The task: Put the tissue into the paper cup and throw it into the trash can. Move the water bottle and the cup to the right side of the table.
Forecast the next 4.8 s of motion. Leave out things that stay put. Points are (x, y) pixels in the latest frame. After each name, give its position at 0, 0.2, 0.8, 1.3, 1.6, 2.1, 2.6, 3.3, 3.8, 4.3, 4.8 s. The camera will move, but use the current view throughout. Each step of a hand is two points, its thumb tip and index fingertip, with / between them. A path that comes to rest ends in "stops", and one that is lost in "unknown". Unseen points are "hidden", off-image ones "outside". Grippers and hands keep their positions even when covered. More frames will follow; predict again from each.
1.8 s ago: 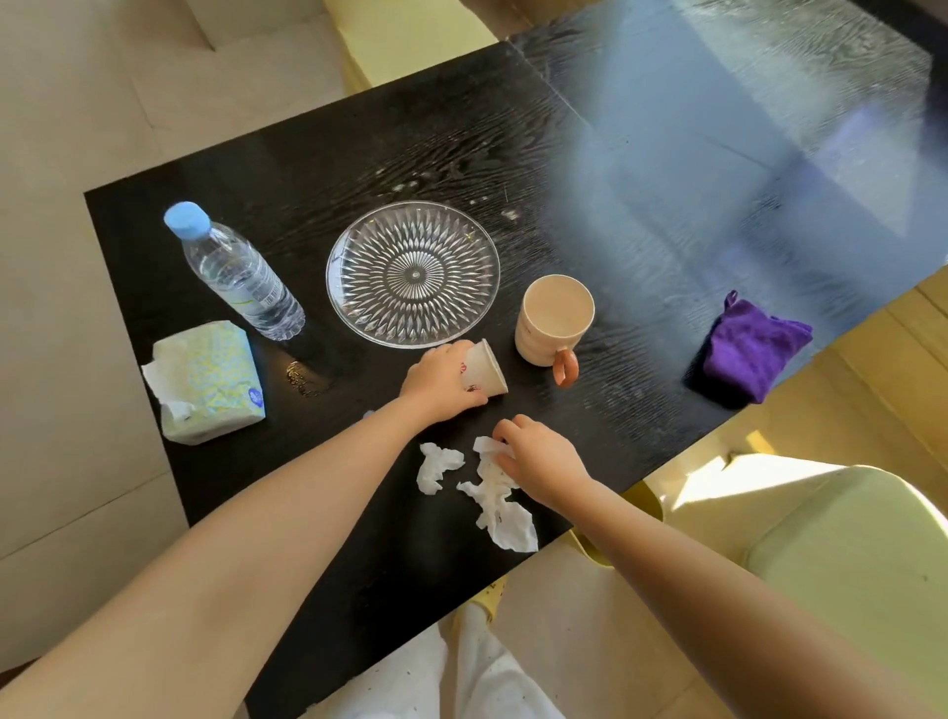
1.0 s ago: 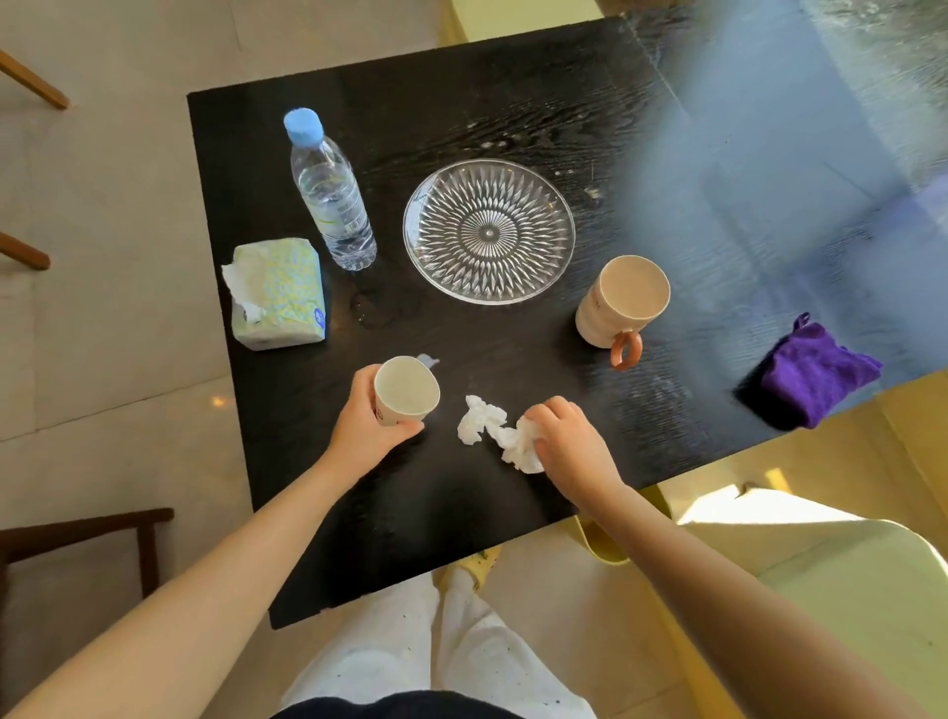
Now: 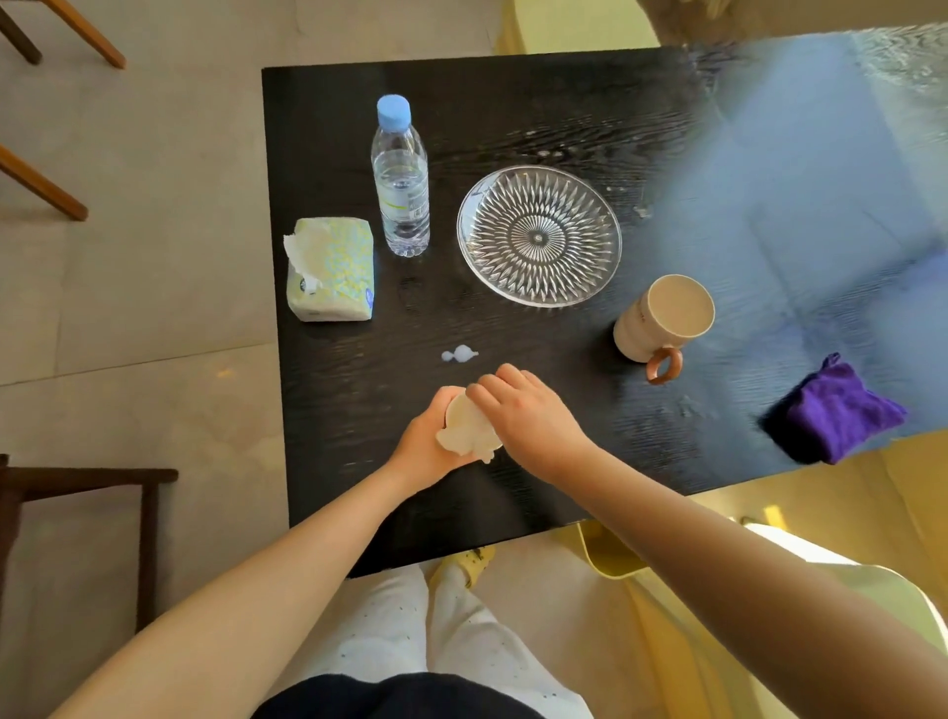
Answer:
white paper cup: (465, 422) (468, 419) (473, 423) (474, 421) (476, 414) (544, 390) (630, 450) (678, 532) (630, 509) (605, 526) (605, 526)
crumpled white tissues: (468, 431) (468, 426) (472, 425) (478, 418) (484, 412) (573, 393) hidden hidden (692, 532) hidden hidden
left hand: (493, 448)/(472, 392) (492, 447)/(474, 389) (483, 453)/(477, 391) (485, 451)/(477, 391) (490, 445)/(484, 381) (571, 423)/(577, 360) (713, 487)/(724, 455) (700, 480)/(708, 437) (696, 478)/(703, 436) (696, 479)/(703, 437) (686, 479)/(706, 442)
right hand: (509, 433)/(480, 404) (496, 426)/(469, 391) (496, 436)/(457, 401) (463, 480)/(461, 427) (493, 448)/(474, 404) (563, 417)/(589, 354) (720, 477)/(725, 456) (767, 572)/(777, 566) (674, 539)/(708, 529) (687, 539)/(709, 518) (725, 516)/(733, 487)

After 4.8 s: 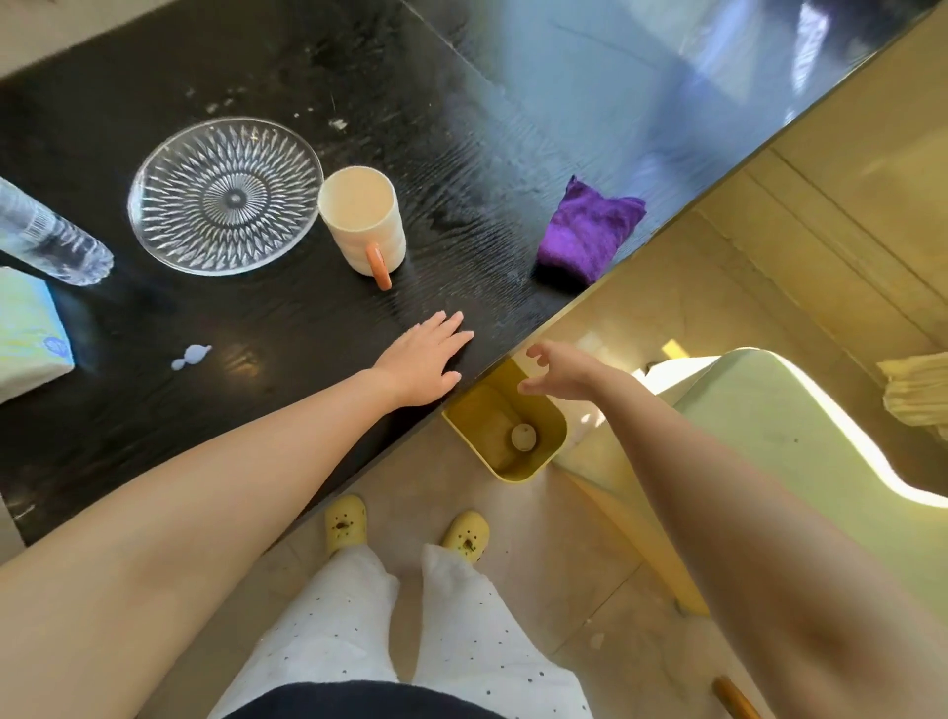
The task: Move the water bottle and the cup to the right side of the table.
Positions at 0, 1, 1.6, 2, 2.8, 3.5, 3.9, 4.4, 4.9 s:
clear water bottle with blue cap: (40, 237) (40, 237) (40, 237) (40, 237) (73, 102) (452, 35) (526, 26) (532, 28) (533, 36)
beige mug with orange handle: (364, 222) (371, 227) (350, 225) (284, 172) (371, 106) (588, 80) stops
left hand: (460, 368)/(471, 323) (182, 448)/(188, 410) (159, 438)/(147, 391) outside (21, 50)/outside outside outside outside (495, 60)/(474, 28)
right hand: (516, 382)/(526, 351) (368, 272)/(390, 281) (341, 257)/(343, 271) (269, 213)/(271, 226) (356, 141)/(355, 157) (600, 95)/(590, 114) (600, 95)/(593, 103) (579, 91)/(575, 98) (554, 147)/(570, 144)

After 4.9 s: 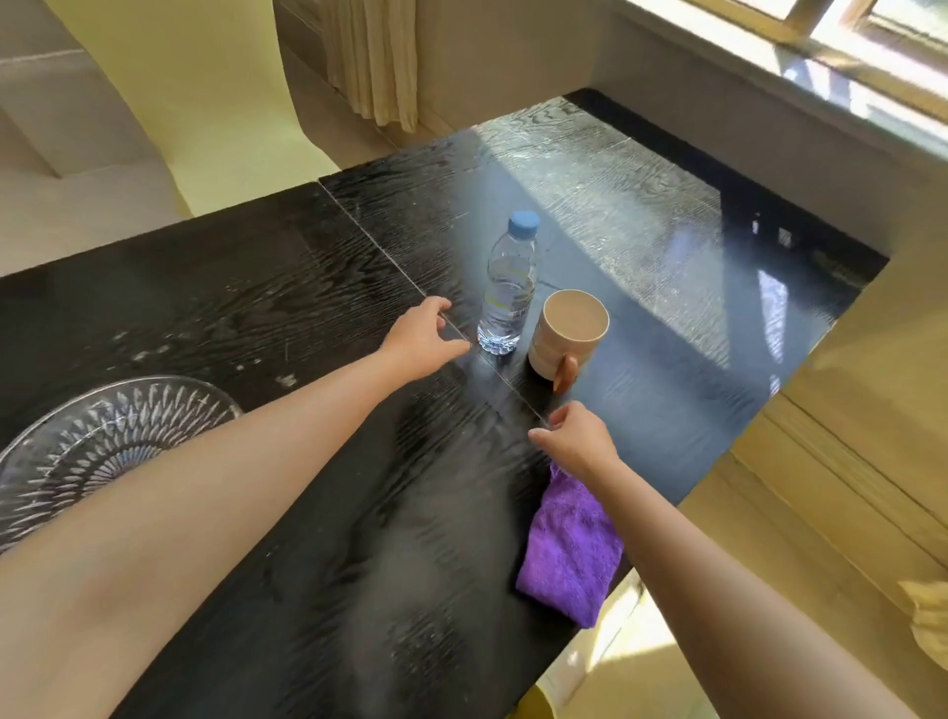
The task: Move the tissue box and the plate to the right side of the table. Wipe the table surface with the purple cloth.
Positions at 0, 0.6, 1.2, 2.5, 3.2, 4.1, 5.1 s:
green and white tissue pack: outside outside outside outside (324, 400) (451, 406) (457, 402)
clear patterned glass plate: (116, 467) (116, 467) (91, 484) (115, 416) (462, 421) (675, 476) (624, 466)
purple cloth: (572, 549) (572, 549) (572, 549) (572, 549) (572, 549) (572, 549) (524, 586)
left hand: (469, 343)/(448, 304) (78, 476)/(60, 441) outside outside (355, 423)/(309, 346) (536, 480)/(536, 421) (498, 559)/(495, 555)
right hand: (534, 429)/(552, 419) (259, 477)/(299, 455) (215, 445)/(210, 454) (271, 393)/(257, 405) (569, 468)/(560, 476) (728, 567)/(725, 561) (634, 538)/(624, 572)

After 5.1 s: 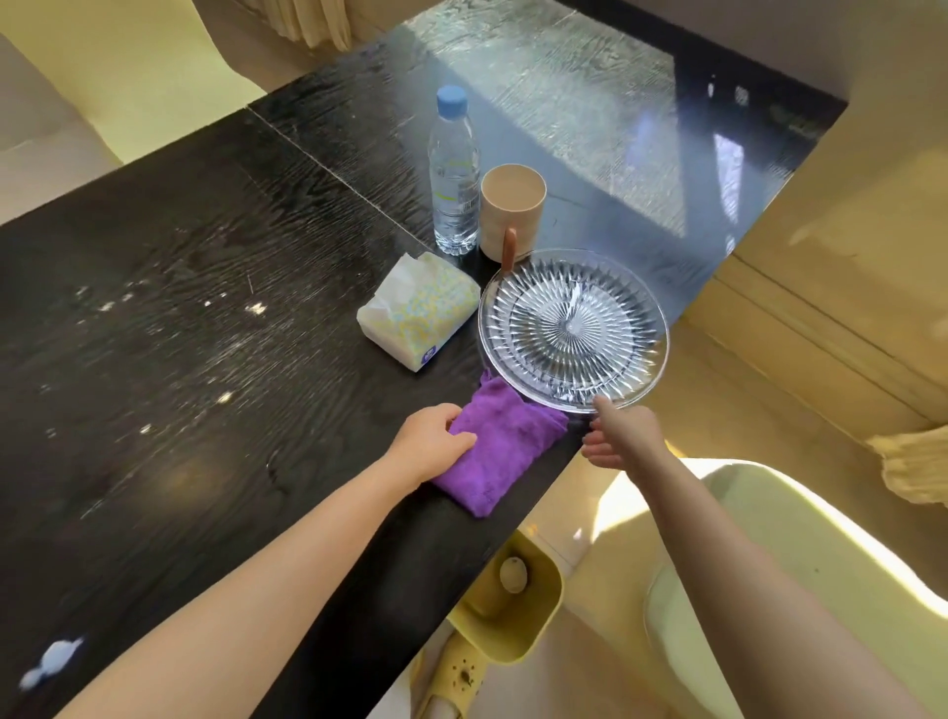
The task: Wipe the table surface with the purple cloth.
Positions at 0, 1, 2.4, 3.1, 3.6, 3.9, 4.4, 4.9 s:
clear patterned glass plate: (573, 329) (556, 322) stops
purple cloth: (498, 446) (331, 482) outside (65, 671) (17, 620) outside outside (119, 482)
left hand: (474, 430)/(473, 429) (279, 512)/(267, 481) outside outside outside outside outside outside
right hand: (596, 399)/(589, 428) (332, 462)/(341, 456) outside outside outside outside outside (81, 523)/(74, 484)

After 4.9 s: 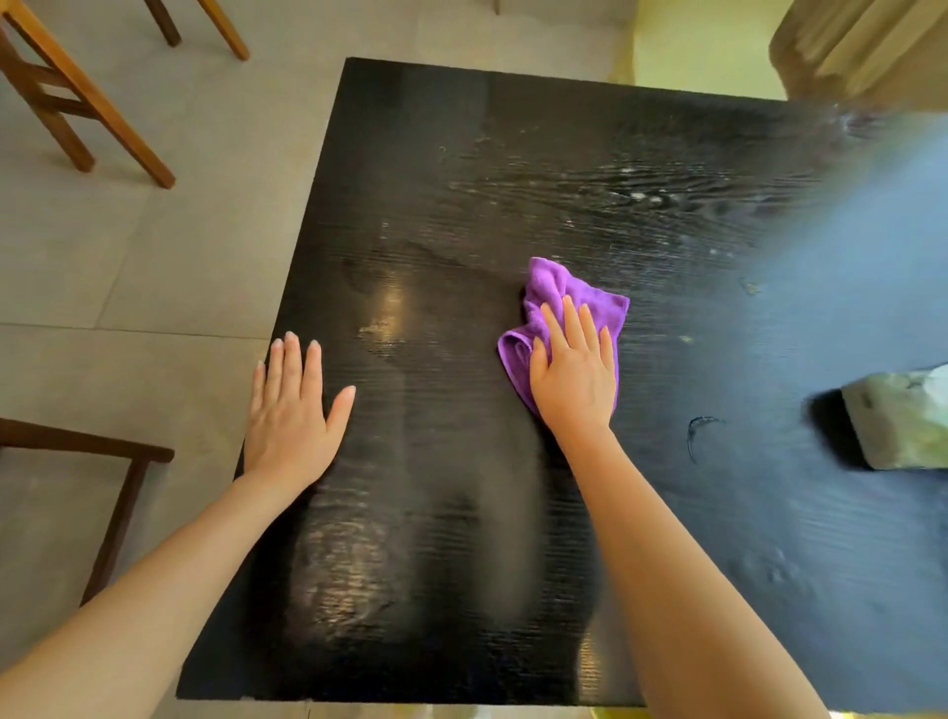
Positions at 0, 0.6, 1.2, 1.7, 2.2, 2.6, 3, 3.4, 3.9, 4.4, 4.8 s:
purple cloth: (564, 331) (700, 413) (502, 416) (377, 342) (373, 370) (405, 484) (407, 516) (403, 571) (556, 572) outside outside
left hand: (346, 385)/(307, 342) (349, 391)/(305, 343) (348, 388)/(307, 340) (323, 463)/(302, 416) (315, 498)/(296, 454) (319, 495)/(297, 440) (390, 422)/(362, 379) (428, 534)/(443, 515) (524, 533)/(540, 514) outside outside
right hand: (542, 341)/(549, 308) (672, 417)/(687, 387) (465, 413)/(485, 381) (329, 353)/(344, 311) (332, 386)/(334, 341) (357, 520)/(367, 456) (448, 445)/(458, 391) (445, 499)/(426, 448) (619, 572)/(619, 551) outside outside

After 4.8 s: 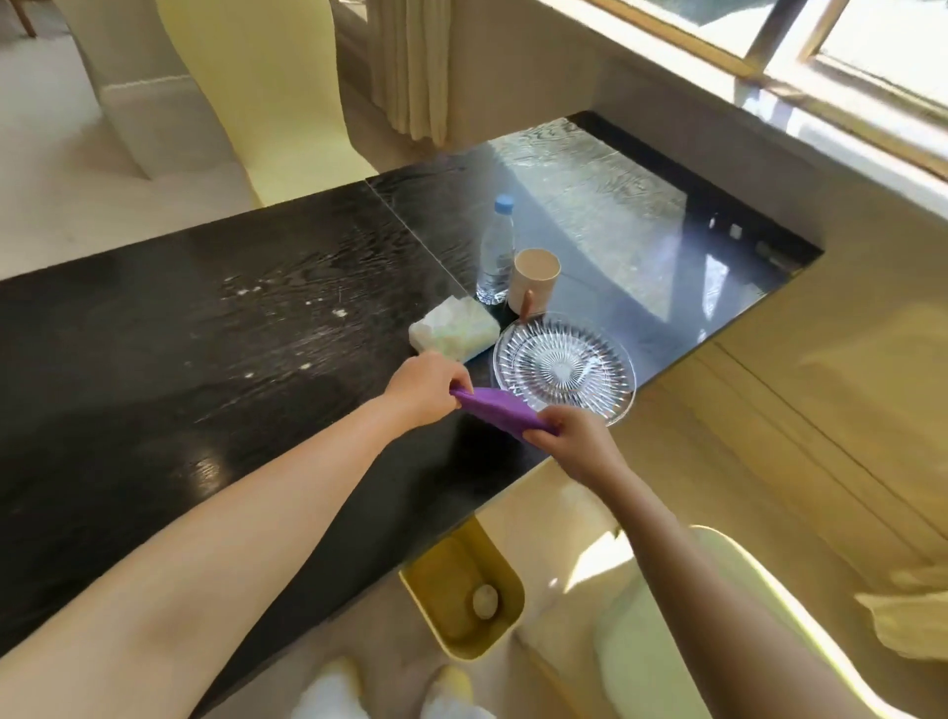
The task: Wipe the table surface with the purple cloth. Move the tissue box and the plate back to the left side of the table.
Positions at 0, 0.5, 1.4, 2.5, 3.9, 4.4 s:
green and white tissue pack: (455, 329) (455, 329) (462, 331) (428, 357) outside outside
clear patterned glass plate: (564, 371) (564, 371) (565, 377) (547, 368) (205, 408) (208, 400)
purple cloth: (504, 409) (482, 445) (492, 448) stops
left hand: (463, 397)/(472, 399) (457, 410)/(465, 407) (468, 337)/(455, 295) (429, 355)/(411, 339) outside outside
right hand: (528, 434)/(533, 438) (517, 447)/(514, 446) (583, 415)/(578, 428) (602, 421)/(596, 416) (261, 441)/(262, 438) (281, 442)/(275, 447)

